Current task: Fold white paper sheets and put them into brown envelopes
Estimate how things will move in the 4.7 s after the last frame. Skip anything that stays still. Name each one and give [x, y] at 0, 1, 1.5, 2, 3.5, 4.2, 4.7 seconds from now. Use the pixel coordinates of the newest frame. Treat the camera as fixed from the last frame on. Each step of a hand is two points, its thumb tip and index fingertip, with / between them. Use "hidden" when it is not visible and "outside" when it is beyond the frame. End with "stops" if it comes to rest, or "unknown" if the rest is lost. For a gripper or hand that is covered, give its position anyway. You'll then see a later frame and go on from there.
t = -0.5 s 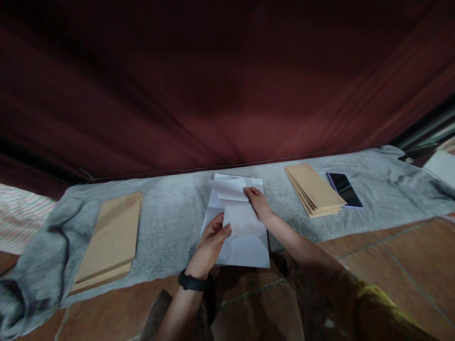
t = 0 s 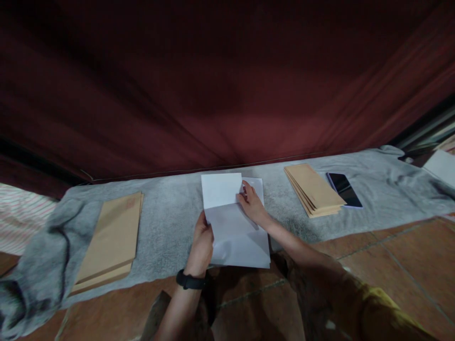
white paper sheet: [227, 207] [234, 191] [238, 205] [237, 214] [236, 212] [230, 217] [87, 216]
stack of white paper sheets: [245, 244] [245, 244] [245, 244] [245, 244] [245, 244] [234, 225] [80, 227]
left hand: [225, 222]/[218, 208] [226, 219]/[219, 209] [250, 241]/[254, 253] [274, 287]/[277, 308] [230, 237]/[225, 221] [220, 222]/[218, 218] [146, 211]/[140, 192]
right hand: [238, 195]/[239, 184] [257, 175]/[253, 177] [252, 183]/[252, 184] [250, 190]/[252, 190] [230, 218]/[226, 204] [228, 213]/[224, 198] [232, 208]/[227, 195]

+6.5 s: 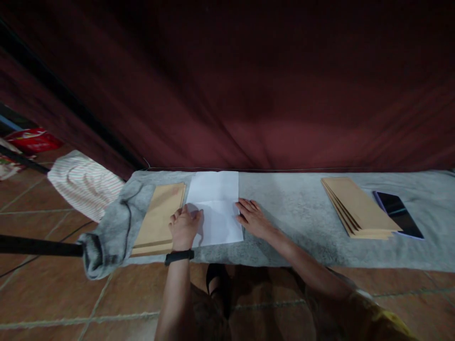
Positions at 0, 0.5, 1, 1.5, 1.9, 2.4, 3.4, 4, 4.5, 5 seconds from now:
white paper sheet: [214, 206] [215, 205] [214, 207] [216, 211] [242, 210] [271, 203] [274, 216] [274, 213] [272, 213] [273, 216]
left hand: [199, 212]/[188, 207] [198, 211]/[192, 211] [197, 203]/[188, 207] [202, 200]/[197, 195] [229, 196]/[223, 193] [258, 194]/[249, 188] [257, 216]/[248, 201] [282, 230]/[283, 212] [275, 229]/[275, 212] [275, 228]/[259, 209]
right hand: [238, 217]/[235, 206] [240, 217]/[238, 204] [241, 217]/[238, 204] [248, 209]/[243, 201] [279, 191]/[271, 192] [298, 190]/[294, 185] [300, 211]/[295, 201] [275, 214]/[270, 204] [275, 222]/[273, 206] [288, 221]/[291, 204]

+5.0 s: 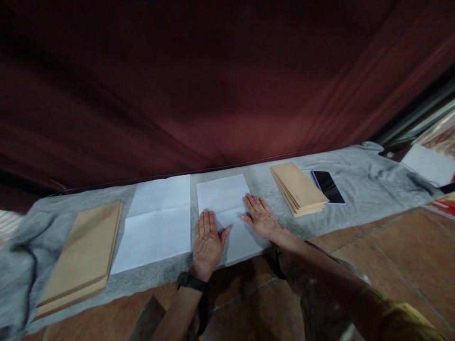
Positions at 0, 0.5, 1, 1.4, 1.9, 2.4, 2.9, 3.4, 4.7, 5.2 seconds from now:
white paper sheet: [227, 216] [228, 215] [229, 216] [230, 216] [219, 173] [231, 214] [234, 221] [232, 217] [232, 221] [235, 215]
left hand: [228, 229]/[212, 213] [220, 225]/[207, 212] [206, 219]/[200, 211] [210, 216]/[203, 212] [198, 202]/[188, 202] [198, 214]/[205, 209] [200, 222]/[212, 213] [237, 224]/[237, 208] [207, 217]/[199, 204] [209, 212]/[202, 201]
right hand: [243, 217]/[245, 199] [250, 208]/[252, 196] [253, 202]/[253, 204] [252, 197]/[255, 202] [258, 172]/[262, 174] [259, 196]/[254, 198] [266, 205]/[253, 204] [234, 219]/[232, 204] [258, 205]/[257, 205] [264, 203]/[259, 196]

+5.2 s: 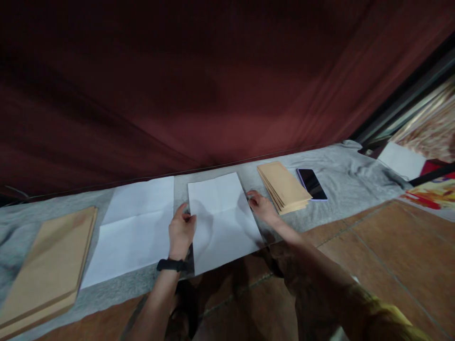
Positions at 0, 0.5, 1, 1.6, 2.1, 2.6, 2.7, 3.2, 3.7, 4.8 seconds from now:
white paper sheet: [221, 217] [222, 219] [223, 218] [218, 206] [216, 197] [217, 202] [217, 202] [218, 204] stops
left hand: [194, 214]/[187, 204] [185, 239]/[199, 224] [191, 239]/[202, 224] [191, 232]/[200, 225] [196, 217]/[193, 225] [197, 215]/[189, 204] [197, 217]/[189, 205] [196, 220]/[193, 209] [197, 221]/[194, 210] [201, 225]/[202, 216]
right hand: [251, 203]/[246, 196] [259, 222]/[244, 211] [256, 215]/[241, 210] [250, 210]/[241, 207] [246, 199]/[247, 203] [247, 201]/[245, 191] [247, 201]/[245, 192] [247, 202]/[245, 194] [247, 203]/[244, 195] [221, 220]/[220, 204]

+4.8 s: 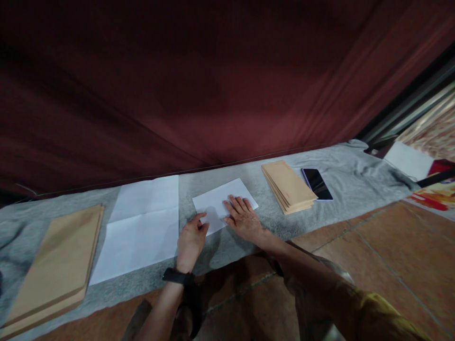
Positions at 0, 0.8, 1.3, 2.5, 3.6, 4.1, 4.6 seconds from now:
white paper sheet: [223, 205] [221, 204] [221, 202] [225, 205] [219, 214] [224, 218] [228, 224]
left hand: [206, 224]/[206, 215] [211, 224]/[211, 214] [234, 242]/[226, 220] [199, 203]/[196, 193] [197, 217]/[192, 215] [205, 239]/[202, 234] [200, 233]/[199, 234]
right hand: [226, 220]/[225, 204] [241, 210]/[242, 195] [244, 209]/[244, 194] [237, 226]/[229, 218] [238, 231]/[226, 222] [249, 220]/[236, 216] [253, 223]/[242, 220]

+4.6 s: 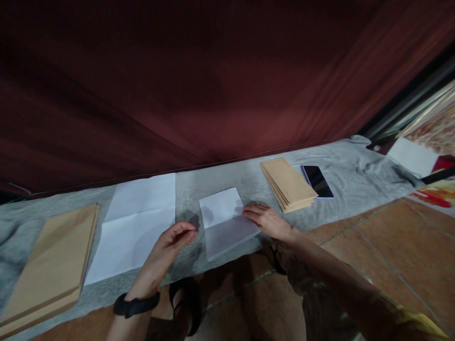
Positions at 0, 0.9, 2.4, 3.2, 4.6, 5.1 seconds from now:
white paper sheet: [226, 223] [221, 204] [221, 205] [219, 205] [220, 209] [220, 209]
brown envelope: [52, 258] [52, 258] [52, 258] [52, 258] hidden [24, 256]
left hand: [197, 232]/[196, 233] [207, 222]/[206, 229] [208, 218]/[203, 214] [233, 237]/[223, 215] unknown
right hand: [252, 221]/[240, 218] [243, 211]/[246, 211] [227, 223]/[222, 209] [233, 218]/[232, 201] [237, 218]/[235, 202] [237, 217]/[234, 202]

